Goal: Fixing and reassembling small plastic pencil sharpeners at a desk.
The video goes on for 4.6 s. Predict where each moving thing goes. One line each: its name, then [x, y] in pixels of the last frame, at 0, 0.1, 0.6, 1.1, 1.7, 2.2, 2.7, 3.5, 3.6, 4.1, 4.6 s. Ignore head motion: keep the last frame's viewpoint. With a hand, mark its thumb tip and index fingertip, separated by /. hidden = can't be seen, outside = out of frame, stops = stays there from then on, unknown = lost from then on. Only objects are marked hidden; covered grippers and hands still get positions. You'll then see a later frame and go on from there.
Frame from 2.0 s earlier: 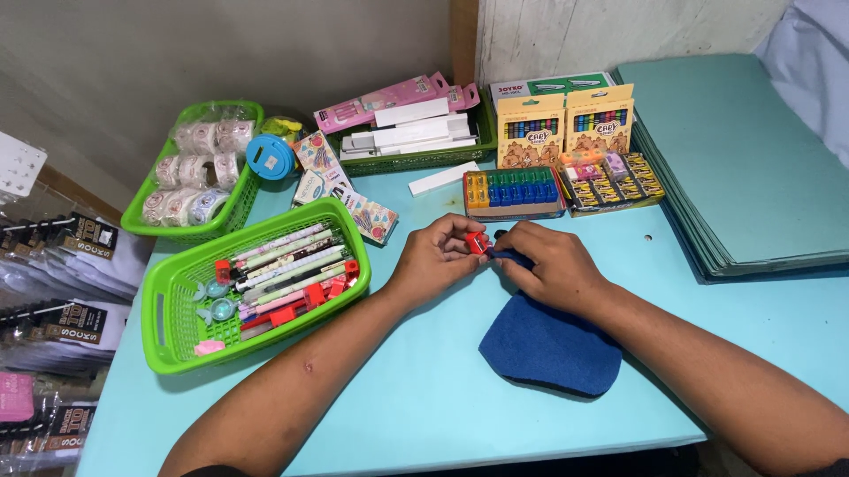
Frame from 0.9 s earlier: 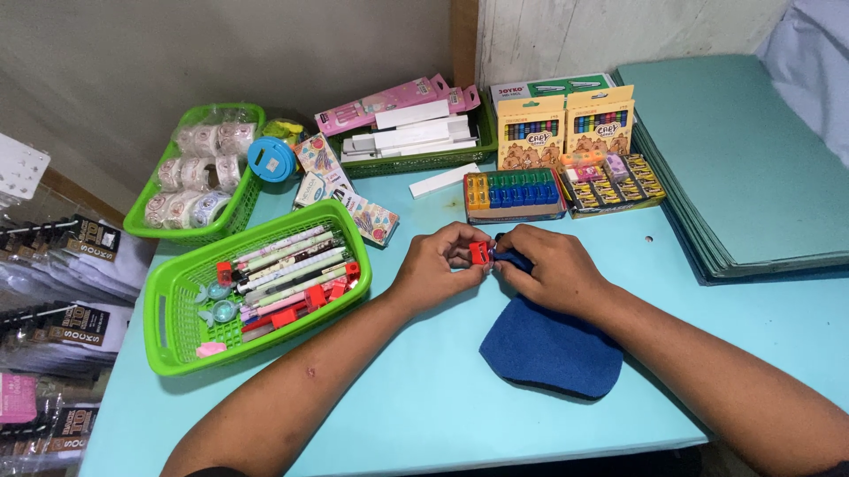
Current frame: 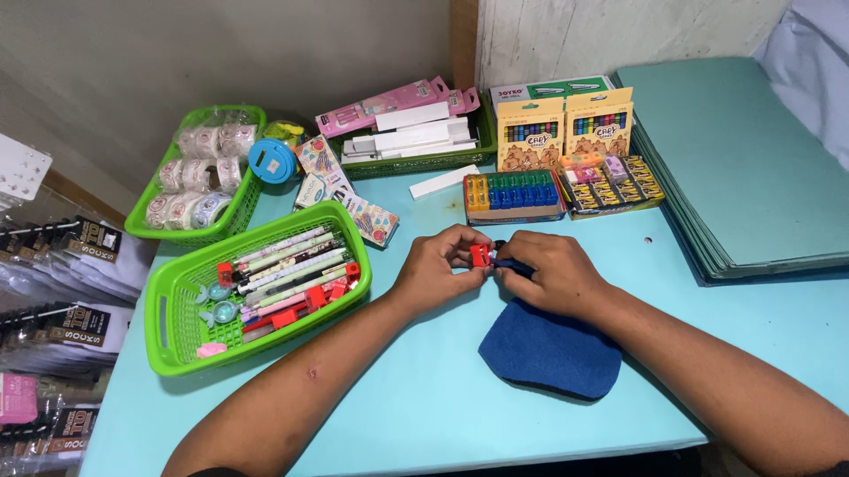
right hand: [502, 273]/[503, 257] [509, 270]/[509, 256] [505, 264]/[507, 253] [507, 258]/[508, 248] [509, 263]/[522, 257] [497, 270]/[505, 245] [497, 262]/[500, 249] [499, 261]/[494, 248] stops

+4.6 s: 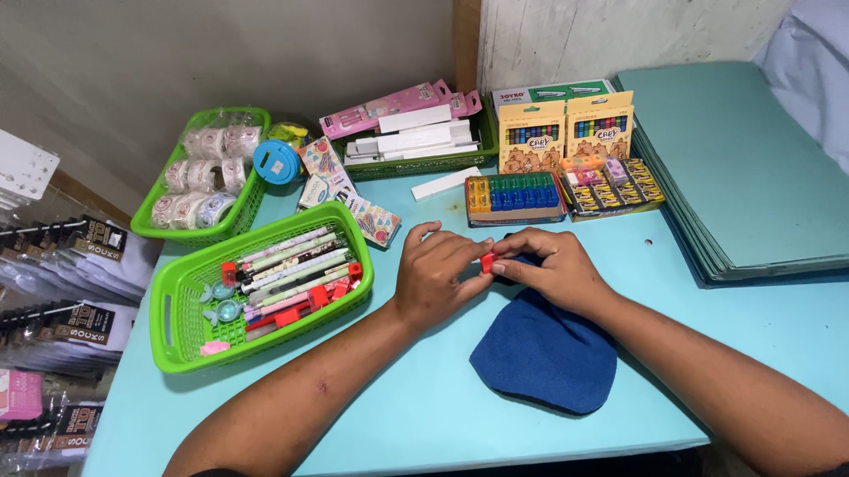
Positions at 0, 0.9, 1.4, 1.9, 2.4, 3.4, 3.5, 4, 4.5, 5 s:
red pencil sharpener: [487, 262] [493, 265] [499, 255] [496, 249] [494, 251] [552, 206] stops
dark blue cloth: [544, 350] [542, 354] [542, 349] [542, 349] [543, 350] [549, 332] stops
left hand: [490, 274]/[488, 248] [491, 277]/[495, 254] [492, 274]/[494, 248] [485, 264]/[486, 240] [490, 266]/[487, 245] [529, 237]/[542, 212] [532, 235]/[542, 208] [532, 236]/[537, 216] [527, 239]/[544, 210] [529, 236]/[529, 215]
right hand: [499, 267]/[494, 254] [492, 279]/[500, 263] [508, 267]/[504, 242] [500, 264]/[501, 236] [504, 263]/[496, 233] [560, 217]/[553, 195] [559, 221]/[554, 198] [559, 223]/[557, 207] [561, 225]/[553, 201] [560, 227]/[555, 214]

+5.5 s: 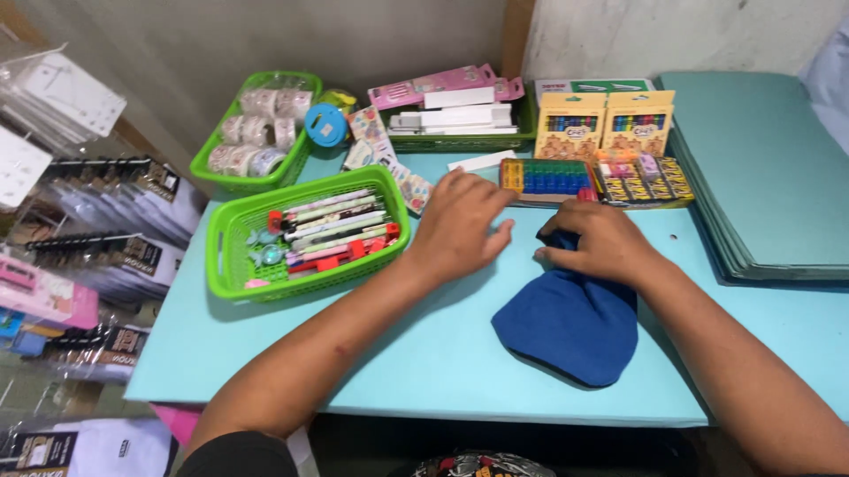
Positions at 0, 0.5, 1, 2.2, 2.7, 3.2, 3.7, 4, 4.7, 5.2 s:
red pencil sharpener: [393, 229] [386, 229] [362, 173] [372, 202] [463, 210] [477, 211] [487, 224] [490, 236] [487, 229] [480, 230]
dark blue cloth: [570, 323] [504, 318] [467, 309] [476, 315] [517, 308] [514, 292] stops
left hand: [508, 227]/[513, 197] [385, 247]/[380, 224] [372, 175]/[363, 166] [390, 210]/[381, 203] [483, 214]/[481, 204] [495, 212]/[494, 206] [507, 227]/[509, 217] [504, 238]/[512, 224] [504, 230]/[504, 222] [501, 229]/[505, 218]
right hand: [544, 254]/[549, 235] [451, 222]/[446, 217] [423, 208]/[417, 204] [433, 260]/[425, 226] [512, 232]/[513, 227] [518, 223]/[518, 217] [519, 222]/[522, 214] [525, 226]/[528, 217] [525, 224]/[527, 217] [515, 228]/[521, 218]

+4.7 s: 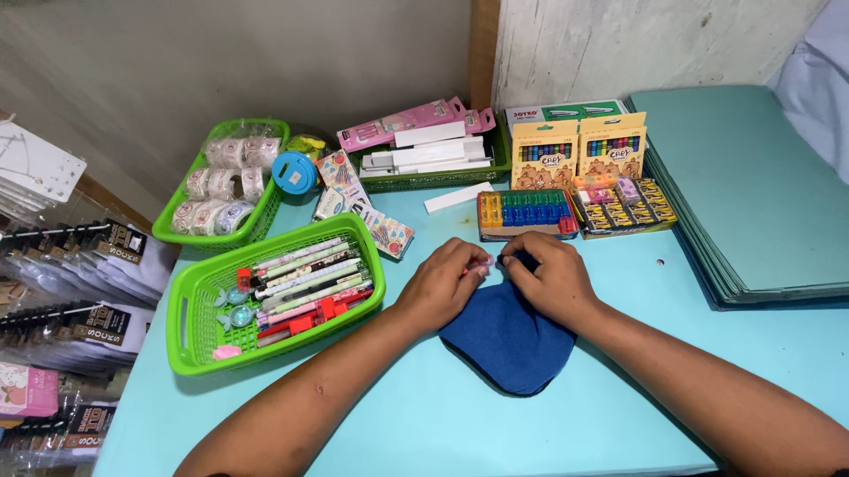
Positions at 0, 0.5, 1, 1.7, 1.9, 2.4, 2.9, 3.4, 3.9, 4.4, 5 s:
red pencil sharpener: [470, 269] [463, 271] [462, 272] [462, 272] [461, 271] [459, 271] [465, 262] [471, 252] [481, 266] [479, 264] [474, 258]
dark blue cloth: [508, 335] [506, 334] [504, 335] [504, 336] [503, 334] [502, 336] [504, 335] [505, 334] [504, 338] [506, 337] [528, 338]
left hand: [487, 272]/[487, 262] [484, 270]/[487, 257] [482, 271]/[486, 259] [482, 270]/[483, 259] [483, 269]/[483, 260] [481, 270]/[481, 260] [477, 278]/[479, 260] [474, 261]/[476, 241] [479, 273]/[484, 257] [480, 272]/[484, 252] [478, 269]/[478, 247]
right hand: [509, 262]/[510, 253] [498, 267]/[505, 256] [498, 273]/[502, 258] [494, 271]/[497, 263] [494, 269]/[496, 262] [491, 271]/[495, 266] [504, 266]/[510, 259] [505, 265]/[508, 258] [495, 271]/[502, 262] [504, 270]/[509, 264] [500, 277]/[505, 269]

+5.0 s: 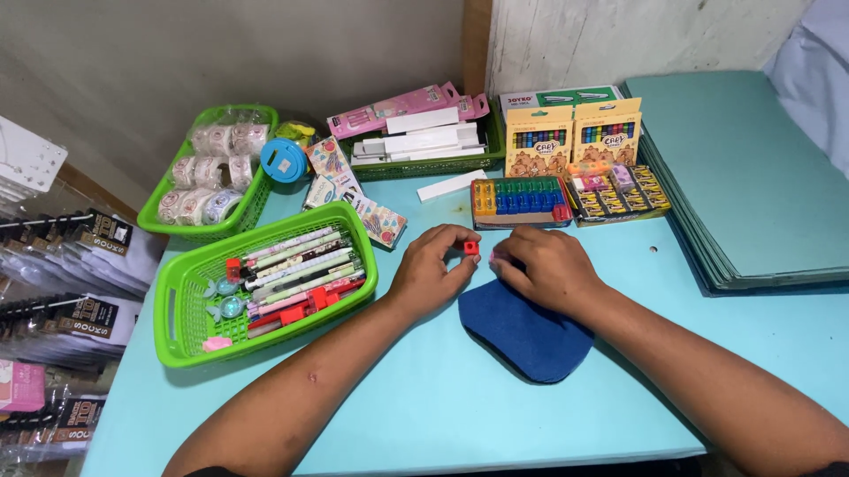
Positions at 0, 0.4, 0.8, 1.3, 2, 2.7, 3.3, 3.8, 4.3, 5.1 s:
red pencil sharpener: [471, 248] [480, 255] [479, 251] [478, 250] [479, 249] [486, 250] [491, 255] [486, 248] stops
right hand: [497, 267]/[502, 259] [494, 256]/[494, 244] [493, 258]/[492, 247] [494, 258]/[492, 246] [493, 257]/[492, 246] [493, 270]/[494, 243] [494, 270]/[496, 247] [492, 264]/[495, 237] [494, 260]/[494, 241] [490, 260]/[493, 245]

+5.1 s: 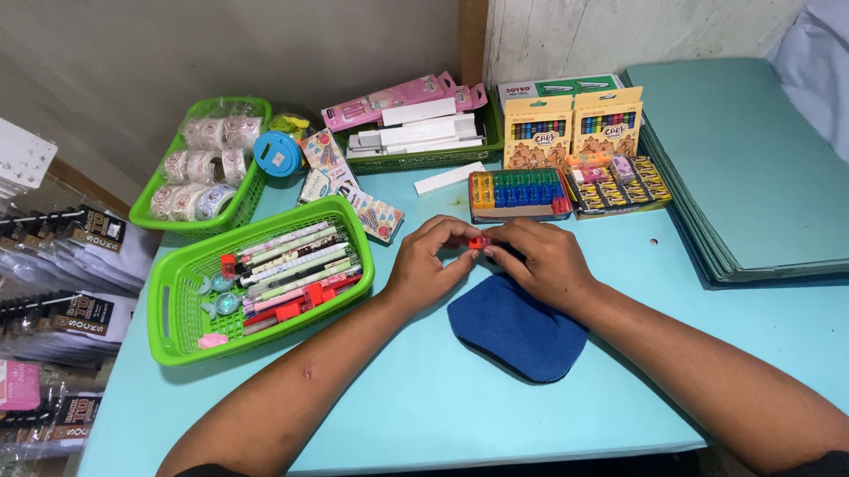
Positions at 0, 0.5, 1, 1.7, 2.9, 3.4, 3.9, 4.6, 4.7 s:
right hand: [487, 253]/[490, 237] [488, 256]/[491, 245] [484, 260]/[488, 252] [491, 248]/[493, 236] [490, 254]/[489, 219] [489, 255]/[491, 226] stops

